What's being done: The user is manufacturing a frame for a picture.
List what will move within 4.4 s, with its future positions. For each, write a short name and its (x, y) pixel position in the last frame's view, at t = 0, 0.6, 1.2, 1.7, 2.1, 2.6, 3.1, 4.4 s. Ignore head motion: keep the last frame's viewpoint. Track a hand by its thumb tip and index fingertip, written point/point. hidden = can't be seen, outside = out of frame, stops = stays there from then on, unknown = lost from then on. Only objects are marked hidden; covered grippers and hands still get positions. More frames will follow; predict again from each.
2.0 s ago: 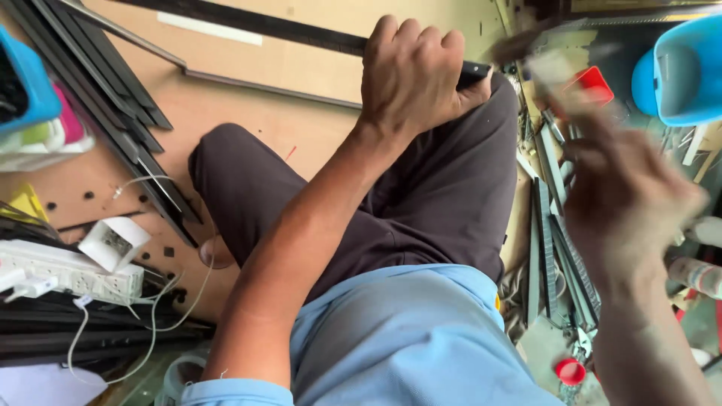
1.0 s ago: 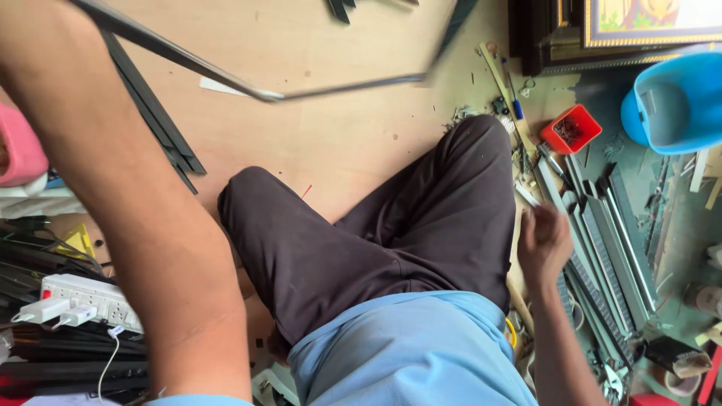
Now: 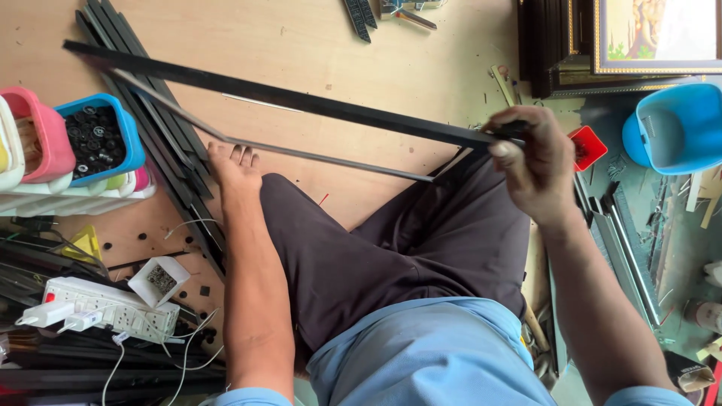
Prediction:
black rectangular picture frame: (293, 99) (269, 99) (282, 90) (285, 89) (284, 88) (281, 90) (282, 92) (275, 92)
left hand: (211, 143)/(226, 138) (416, 129)/(417, 96) (429, 119)/(428, 95) (448, 123)/(457, 98) (451, 125)/(458, 99) (447, 122)/(455, 101) (443, 120)/(447, 102) (456, 126)/(415, 121)
right hand: (494, 140)/(502, 119) (420, 125)/(431, 99) (442, 118)/(441, 112) (473, 101)/(456, 105) (474, 99)/(458, 103) (470, 107)/(455, 109) (461, 111)/(461, 108) (458, 113)/(432, 118)

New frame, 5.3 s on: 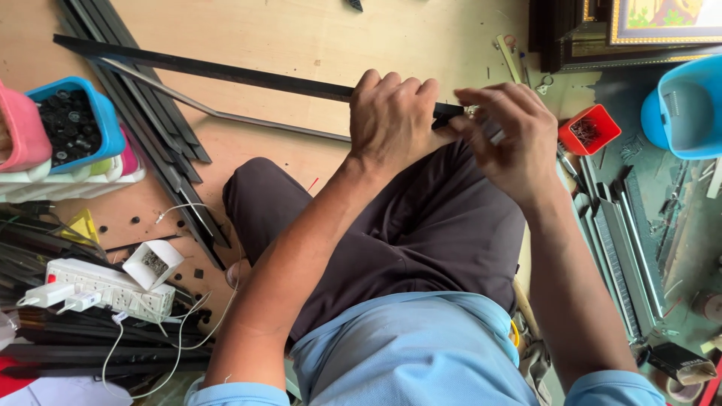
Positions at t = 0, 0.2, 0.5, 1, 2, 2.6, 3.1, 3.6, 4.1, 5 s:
black rectangular picture frame: (259, 78) (259, 79) (260, 81) (257, 79) (256, 79) (297, 90) (262, 83) (254, 83) (250, 83) (244, 88)
left hand: (474, 125)/(421, 112) (464, 124)/(421, 111) (457, 118)/(421, 112) (471, 124)/(420, 113) (473, 121)/(419, 111) (467, 111)/(409, 123) (469, 112)/(415, 115) (471, 116)/(414, 121) stops
right hand: (455, 117)/(461, 96) (448, 123)/(451, 103) (443, 128)/(454, 105) (443, 124)/(453, 106) (471, 106)/(447, 107) (619, 120)/(614, 116) (585, 132)/(592, 129) (593, 136)/(600, 137) (585, 135)/(595, 134) (531, 180)/(538, 177)

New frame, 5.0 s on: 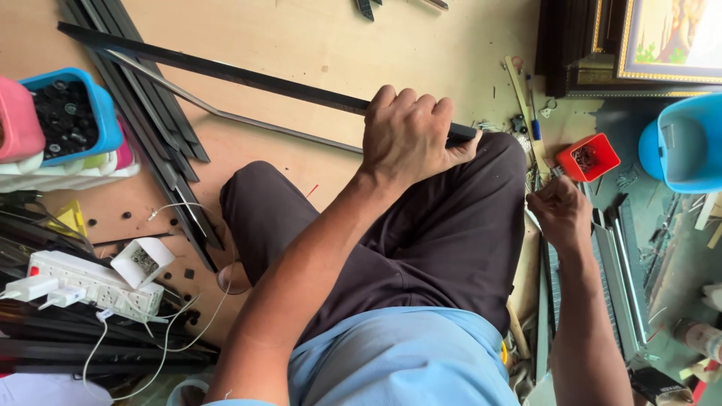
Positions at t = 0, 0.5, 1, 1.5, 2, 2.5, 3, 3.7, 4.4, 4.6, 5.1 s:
black rectangular picture frame: (266, 82) (269, 81) (266, 80) (269, 80) (270, 80) (272, 79) (268, 80) (269, 74) (288, 80) (322, 90) (325, 86)
wooden-handled hammer: (517, 329) (517, 329) (517, 329) (517, 329) (517, 329) (517, 329) (517, 329) (595, 234) (545, 154) (543, 156) (540, 162)
small metal nail: hidden (511, 141) (475, 131) (468, 130) hidden hidden hidden hidden hidden hidden hidden
left hand: (486, 136)/(429, 131) (485, 136)/(430, 133) (489, 142)/(431, 132) (491, 146)/(432, 131) (494, 148)/(432, 132) (483, 138)/(438, 125) (486, 135)/(433, 132) (491, 134)/(436, 129) (486, 132)/(433, 128) (486, 133)/(434, 127) (484, 128)/(436, 119)
right hand: (531, 199)/(538, 197) (523, 151)/(523, 145) (481, 122)/(480, 124) (479, 124)/(477, 129) (466, 139)/(477, 123) (461, 148)/(479, 92) (532, 241)/(539, 241) (581, 242)/(581, 225) (615, 209)/(616, 166) (586, 209)/(580, 176) (599, 226)/(583, 199)

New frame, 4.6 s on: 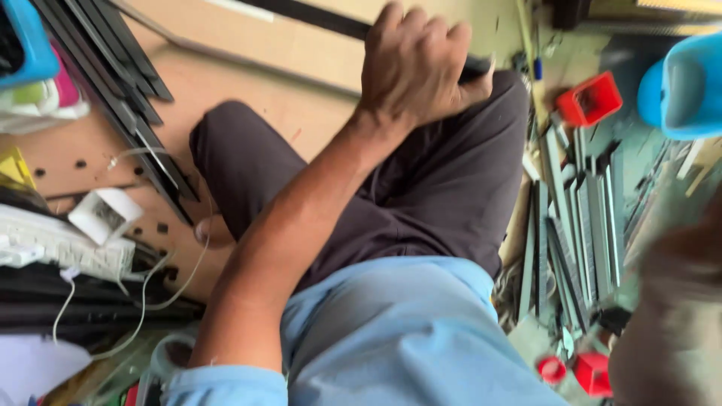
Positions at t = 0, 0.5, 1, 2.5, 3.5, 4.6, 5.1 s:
black rectangular picture frame: (305, 14) (307, 7) (276, 14) outside outside outside hidden
wooden-handled hammer: (578, 79) (573, 86) (569, 93) (556, 173) hidden (527, 251) (527, 251)
left hand: (498, 64)/(437, 59) (496, 57)/(440, 49) (494, 68)/(441, 60) (516, 64)/(454, 45) outside (233, 80)/(238, 76) (269, 76)/(266, 67)
right hand: (610, 146)/(608, 107) (616, 166)/(603, 136) (582, 149)/(580, 117) (542, 201)/(557, 189) (511, 169)/(507, 146) outside unknown

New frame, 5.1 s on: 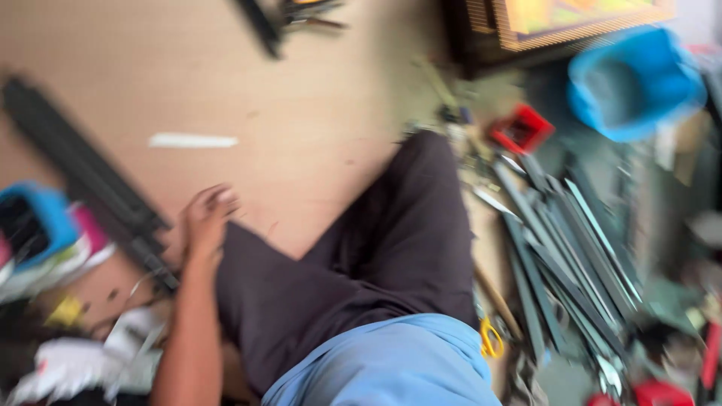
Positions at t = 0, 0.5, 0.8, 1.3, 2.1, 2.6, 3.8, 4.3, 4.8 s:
black L-shaped frame half: (264, 18) (264, 18) (264, 18) (232, 15) (254, 184) (251, 239) (111, 263) outside outside
black L-shaped frame half: (257, 29) (257, 29) (257, 29) (225, 21) (250, 185) (299, 256) (326, 229) (307, 185) (274, 184)
left hand: (224, 195)/(223, 187) (251, 152)/(239, 144) (299, 88)/(271, 61) (289, 69)/(273, 52) (236, 333)/(226, 292) (189, 380)/(180, 340) outside outside (49, 285)/(42, 239)

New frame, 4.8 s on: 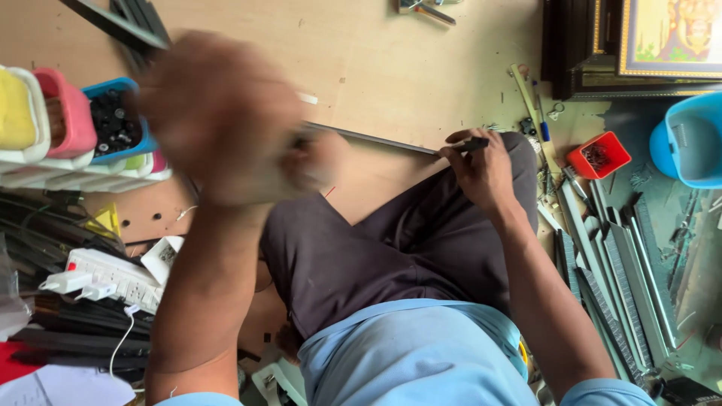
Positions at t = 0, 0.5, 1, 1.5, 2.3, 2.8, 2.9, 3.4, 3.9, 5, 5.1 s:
black L-shaped frame half: (130, 34) (283, 70) (292, 63) (276, 71) (279, 76) (280, 76) (282, 75) (277, 77) (288, 77) (280, 80) (281, 79)
black L-shaped frame half: (395, 144) (334, 129) (340, 121) (323, 139) (326, 135) (337, 132) (339, 133) (334, 133) (323, 139) (335, 134) (334, 134)
left hand: (328, 146)/(284, 112) (473, 148)/(476, 118) (468, 126)/(475, 117) (460, 120)/(473, 109) (464, 110)/(474, 100) (466, 112)/(475, 100) (467, 112)/(475, 101) (469, 105)/(473, 98) (466, 100)/(473, 93) (463, 105)/(472, 92) (465, 107)/(472, 91)
right hand: (444, 150)/(452, 141) (455, 139)/(472, 130) (458, 133)/(471, 126) (456, 129)/(466, 132) (454, 120)/(462, 126) (456, 120)/(468, 122) (455, 120)/(465, 120) (455, 117)/(458, 113) (455, 114)/(458, 112) (456, 115)/(457, 116) (465, 116)/(460, 122)

